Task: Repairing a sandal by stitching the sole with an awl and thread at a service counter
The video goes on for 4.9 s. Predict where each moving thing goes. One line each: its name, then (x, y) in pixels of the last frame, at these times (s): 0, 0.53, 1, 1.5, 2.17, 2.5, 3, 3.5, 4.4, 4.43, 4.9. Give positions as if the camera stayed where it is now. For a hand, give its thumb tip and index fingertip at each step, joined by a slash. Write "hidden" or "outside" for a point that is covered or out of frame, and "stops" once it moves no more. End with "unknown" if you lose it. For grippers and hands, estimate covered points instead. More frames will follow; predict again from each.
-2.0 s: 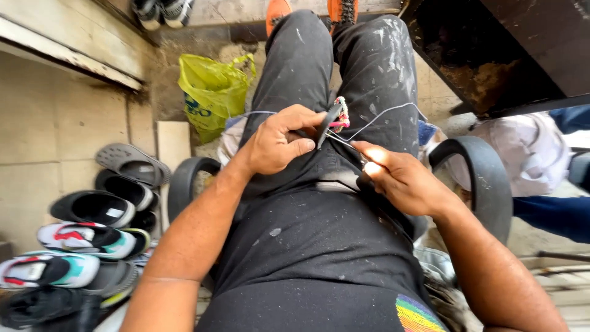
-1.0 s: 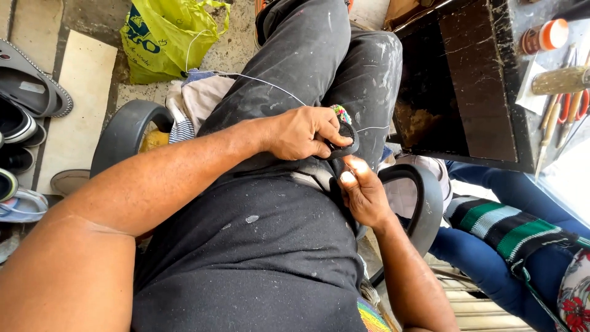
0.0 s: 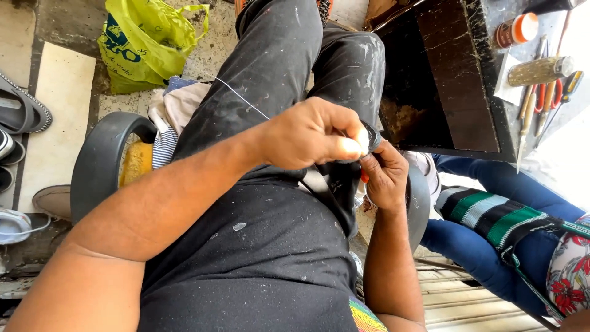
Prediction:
small black sandal with beaded strap: (367, 138) (346, 132) (352, 129) (342, 103) (344, 105) (355, 109) (384, 110) (383, 110) (375, 119) (374, 118) (353, 114)
orange-handled awl: (365, 175) (370, 160) (355, 147) (363, 196) (369, 201) stops
white stitching thread: (247, 101) (261, 109) (256, 101) (333, 121) (337, 111) (333, 112) (358, 116) (357, 112) (355, 110) (356, 112) (341, 116)
left hand: (356, 147)/(360, 148) (345, 156)/(370, 140) (337, 146)/(352, 130) (306, 108)/(315, 82) (301, 105)/(307, 76) (314, 110)/(320, 77) (360, 123)/(362, 117) (356, 116)/(352, 116) (348, 102)/(340, 104) (348, 102)/(340, 104) (316, 113)/(338, 86)
right hand: (362, 151)/(360, 152) (358, 146)/(357, 153) (343, 144)/(353, 162) (317, 174)/(330, 153) (361, 117)/(375, 119) (357, 113)/(376, 110) (372, 109)/(393, 106) (364, 111)/(392, 99) (364, 112)/(386, 109) (367, 115)/(389, 111) (341, 132)/(354, 107)

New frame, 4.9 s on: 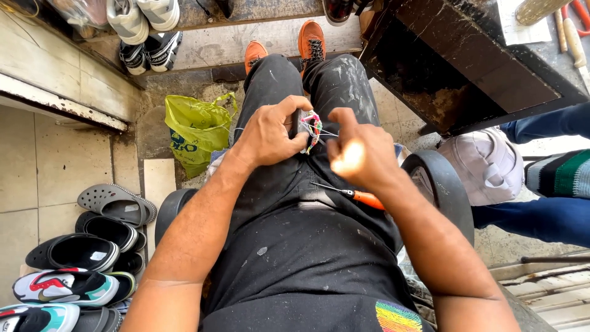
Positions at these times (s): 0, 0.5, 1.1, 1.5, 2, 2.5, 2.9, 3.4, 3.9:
small black sandal with beaded strap: (308, 130) (296, 123) (289, 126) (289, 126) (300, 124) (294, 122) (295, 123) (299, 126) (311, 132)
orange-handled awl: (361, 197) (361, 197) (361, 197) (361, 197) (358, 199) (318, 149) (316, 149) (314, 132) (325, 144)
white stitching thread: (324, 133) (335, 114) (318, 137) (246, 125) (339, 120) stops
left hand: (302, 138)/(310, 111) (292, 137)/(295, 97) (164, 114)/(150, 101) (179, 116)/(164, 105) (290, 134)/(286, 100) (278, 131)/(276, 100) (278, 132)/(275, 100) (282, 138)/(287, 105) (300, 141)/(309, 113)
right hand: (332, 145)/(334, 120) (370, 117)/(382, 105) (377, 129)/(385, 112) (389, 119)/(399, 97) (354, 203)/(354, 190) (318, 156)/(310, 138) (315, 155)/(309, 140) (328, 150)/(309, 131) (334, 158)/(317, 134)

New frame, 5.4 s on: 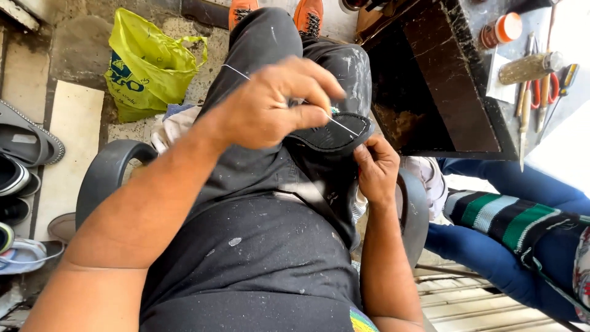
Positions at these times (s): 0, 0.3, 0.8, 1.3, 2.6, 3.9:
small black sandal with beaded strap: (332, 132) (337, 136) (338, 131) (334, 128) (329, 127) (311, 101)
orange-handled awl: (363, 143) (357, 144) (353, 146) (347, 143) (344, 141) (319, 193)
white stitching thread: (339, 124) (340, 133) (338, 139) (308, 130) (328, 135) (349, 119)
left hand: (329, 116)/(330, 119) (339, 128)/(341, 131) (334, 145)/(346, 127) (335, 137)/(344, 129) (321, 142)/(322, 141) (301, 115)/(305, 88)
right hand: (357, 143)/(357, 150) (352, 143)/(352, 150) (352, 141)/(354, 150) (345, 139)/(348, 148) (345, 137)/(347, 147) (309, 193)/(315, 182)

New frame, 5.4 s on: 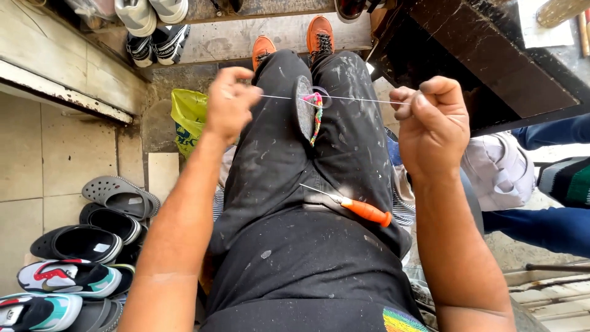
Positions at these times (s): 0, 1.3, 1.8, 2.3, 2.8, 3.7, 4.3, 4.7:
small black sandal with beaded strap: (308, 109) (305, 111) (301, 110) (320, 117) (332, 125) (343, 115) stops
orange-handled awl: (356, 207) (345, 175) (316, 145) (349, 139) (353, 145) (354, 118) stops
white stitching thread: (341, 98) (349, 106) (349, 106) (349, 106) (349, 106) (318, 114) (326, 116) (259, 125)
left hand: (254, 89)/(249, 73) (291, 118)/(287, 91) (284, 118)/(284, 88) (305, 130)/(312, 101) (324, 136)/(332, 117) (323, 129)/(330, 95) (334, 116)/(339, 113) (338, 131)/(353, 114)
right hand: (417, 98)/(426, 88) (344, 183)/(342, 172) (315, 150)/(305, 133) (346, 146)/(334, 131) (352, 148)/(334, 134) (363, 123)/(364, 129) (362, 120)/(366, 128) (361, 119)/(364, 126)

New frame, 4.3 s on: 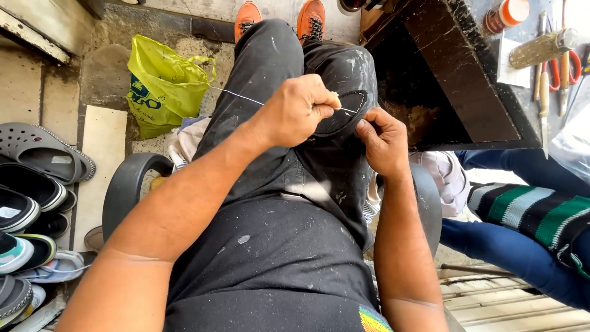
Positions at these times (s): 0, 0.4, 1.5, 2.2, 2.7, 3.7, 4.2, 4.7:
small black sandal with beaded strap: (341, 113) (347, 109) (335, 103) (316, 97) (320, 97) (353, 112) stops
orange-handled awl: (357, 115) (357, 118) (359, 126) (337, 197) stops
white stitching thread: (343, 109) (264, 103) (273, 103) (324, 116) (331, 114) (344, 81) (359, 58) (413, 47)
left hand: (335, 110)/(342, 107) (333, 125)/(352, 111) (331, 120)/(334, 90) (295, 101)/(295, 66) (300, 98)/(306, 76) (340, 20)/(341, 32) outside (379, 43)/(401, 27)
right hand: (357, 119)/(359, 127) (355, 117)/(356, 125) (333, 125)/(361, 143) (324, 137)/(334, 126) (340, 124)/(337, 120) (347, 92)/(354, 88) (343, 90)/(355, 90) (346, 90)/(352, 95)

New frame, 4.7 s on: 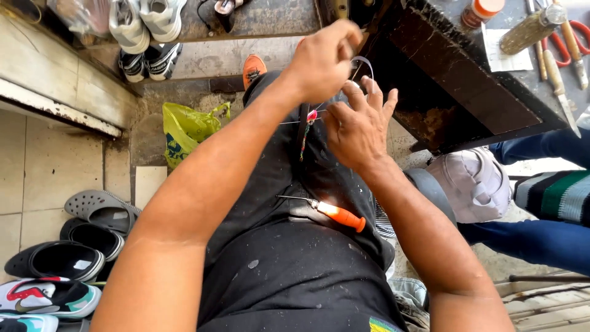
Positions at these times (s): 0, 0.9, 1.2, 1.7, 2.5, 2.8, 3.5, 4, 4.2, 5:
small black sandal with beaded strap: (306, 127) (306, 127) (306, 127) (306, 127) (287, 121) (275, 120) (269, 117) (312, 129) (312, 129) (347, 125)
white stitching thread: (355, 66) (386, 51) (336, 122) (269, 125) (263, 136) (251, 142) (247, 142) (272, 125) (316, 140) (316, 140)
wooden-handled knife: (559, 89) (559, 89) (559, 89) (559, 89) (559, 89) (559, 89) (559, 89) (559, 89) (579, 108) outside
left hand: (343, 66)/(359, 48) (361, 42)/(374, 35) (331, 90)/(315, 54) (198, 116)/(195, 113) (237, 114)/(238, 142) (228, 127)/(229, 155) (225, 137)/(226, 159) (225, 104)/(225, 117) (272, 141)/(266, 100) (345, 152)/(350, 112)
right hand: (326, 111)/(334, 115) (330, 107)/(321, 91) (355, 128)/(357, 130) (352, 127)/(359, 134) (271, 139)/(289, 130) (264, 142)/(275, 130) (262, 138)/(272, 128) (327, 124)/(338, 91) (521, 87)/(527, 70) (559, 130)/(588, 119)

